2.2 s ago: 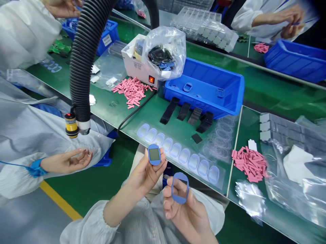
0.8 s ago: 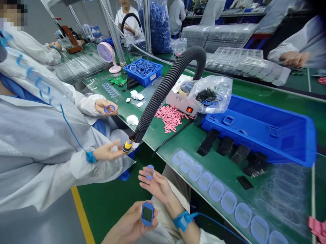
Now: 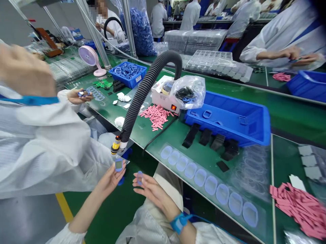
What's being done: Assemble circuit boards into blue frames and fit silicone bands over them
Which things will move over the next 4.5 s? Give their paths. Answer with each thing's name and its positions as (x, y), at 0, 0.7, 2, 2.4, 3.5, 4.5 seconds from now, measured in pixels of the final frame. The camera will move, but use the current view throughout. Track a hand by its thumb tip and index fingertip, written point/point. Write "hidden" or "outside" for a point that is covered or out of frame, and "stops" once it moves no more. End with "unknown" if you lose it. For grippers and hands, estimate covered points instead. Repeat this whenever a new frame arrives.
blue frame with LCD screen: (119, 165) (222, 208) (277, 221) (288, 213) outside (322, 239)
blue oval cover with window: (140, 178) (287, 243) (283, 225) (295, 217) outside (322, 241)
left hand: (117, 165)/(120, 158) (215, 196)/(221, 195) (276, 225)/(271, 210) (285, 223)/(296, 209) outside (305, 232)/outside
right hand: (141, 178)/(136, 175) outside/(246, 221) (289, 241)/(302, 218) (289, 230)/(322, 213) outside (325, 240)/(320, 235)

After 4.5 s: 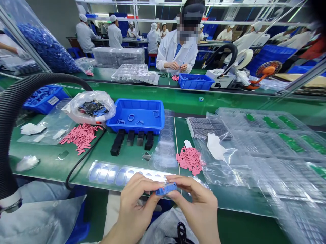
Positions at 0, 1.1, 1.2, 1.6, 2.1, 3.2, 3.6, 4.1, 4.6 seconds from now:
blue frame with LCD screen: (166, 189) (163, 185) (162, 184) (169, 188) (168, 189) (175, 186) (173, 185) (176, 196) (177, 191)
blue oval cover with window: (166, 190) (163, 187) (162, 186) (169, 190) (168, 189) (175, 186) (173, 185) (176, 200) hidden
left hand: (160, 190)/(164, 189) (156, 182)/(157, 187) (156, 182)/(158, 184) (163, 190)/(167, 188) (162, 182)/(165, 182) (168, 187)/(169, 179) (169, 187)/(169, 179) (173, 203)/(176, 188) (176, 202)/(175, 176)
right hand: (167, 189)/(170, 185) (169, 188)/(168, 189) (167, 188)/(166, 184) (165, 191)/(171, 187) (174, 193)/(175, 195) (182, 194)/(178, 199) (177, 192)/(177, 194) (184, 197)/(183, 190) (183, 190)/(181, 180)

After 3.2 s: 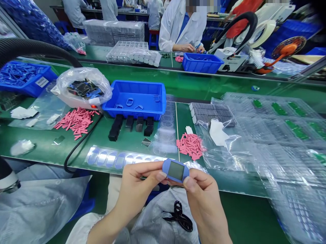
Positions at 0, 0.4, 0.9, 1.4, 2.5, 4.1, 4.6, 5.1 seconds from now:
blue frame with LCD screen: (176, 171) (173, 169) (176, 180) (177, 175) hidden hidden (165, 155) (156, 148)
blue oval cover with window: (176, 171) (173, 169) (176, 184) hidden hidden hidden hidden hidden
green circuit board: hidden hidden hidden hidden hidden hidden (178, 134) (166, 133)
left hand: (168, 171)/(170, 164) (168, 171)/(169, 164) (173, 187)/(176, 173) (175, 186)/(176, 161) unknown
right hand: (182, 178)/(177, 183) (177, 176)/(176, 178) (184, 181)/(184, 174) (184, 174)/(181, 165) (215, 181)/(209, 168) unknown

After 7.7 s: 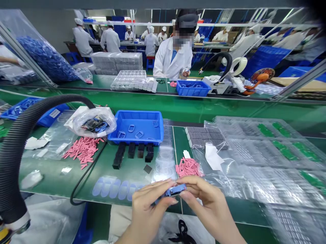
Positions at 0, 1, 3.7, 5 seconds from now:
left hand: (178, 199)/(178, 183) (169, 187)/(173, 181) (130, 183)/(129, 168) (128, 185)/(131, 177)
right hand: (180, 192)/(176, 184) (185, 189)/(181, 183) (190, 129)/(192, 122) (145, 168)/(149, 168)

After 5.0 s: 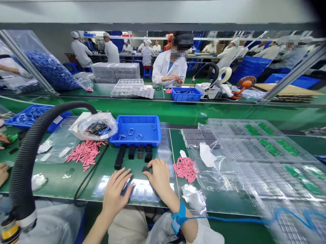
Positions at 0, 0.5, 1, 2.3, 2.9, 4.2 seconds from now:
dark square polarizer sheet: (146, 169) (156, 214) (165, 198) (170, 201) (165, 188) (175, 199)
left hand: (130, 183)/(132, 176) (149, 204)/(160, 219) (165, 209)/(168, 193) (175, 216)/(175, 197) (167, 192)/(165, 184) (167, 196)/(187, 200)
right hand: (145, 168)/(149, 168) (156, 214)/(149, 215) (176, 194)/(174, 198) (177, 194)/(176, 200) (195, 190)/(196, 192) (173, 220)/(175, 196)

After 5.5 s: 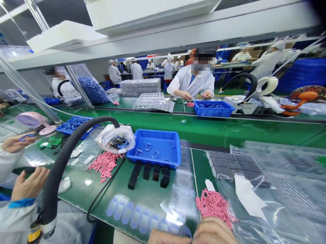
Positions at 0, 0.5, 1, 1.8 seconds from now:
dark square polarizer sheet: hidden hidden outside (192, 227)

